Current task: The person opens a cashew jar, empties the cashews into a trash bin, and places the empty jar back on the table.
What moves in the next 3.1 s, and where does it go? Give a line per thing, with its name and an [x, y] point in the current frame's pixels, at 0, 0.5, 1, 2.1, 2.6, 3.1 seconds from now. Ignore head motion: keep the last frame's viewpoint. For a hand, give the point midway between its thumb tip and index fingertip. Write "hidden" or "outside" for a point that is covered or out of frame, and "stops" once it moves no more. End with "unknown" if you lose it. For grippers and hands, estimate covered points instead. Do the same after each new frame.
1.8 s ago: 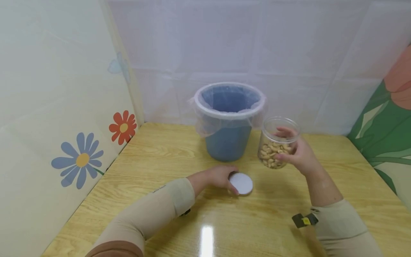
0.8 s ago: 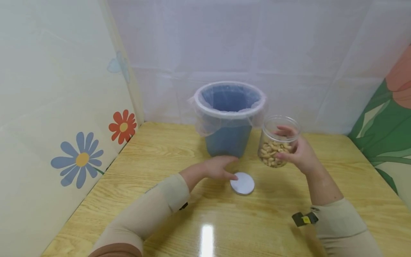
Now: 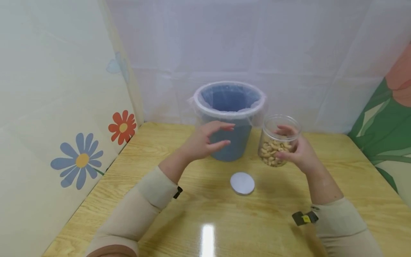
clear plastic jar: [278, 141] [278, 141] [278, 139] [284, 120] [285, 107] [281, 97]
left hand: [225, 135] [204, 113] stops
right hand: [269, 141] [269, 140] [269, 139] [275, 119] [276, 106] [273, 99]

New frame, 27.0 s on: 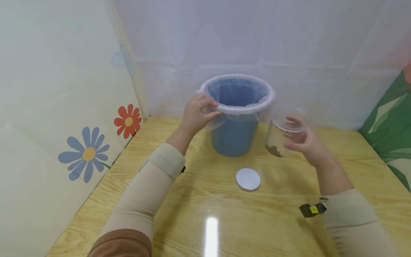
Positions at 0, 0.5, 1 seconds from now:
clear plastic jar: [286, 132] [278, 144] [273, 154]
right hand: [277, 130] [271, 142] [266, 153]

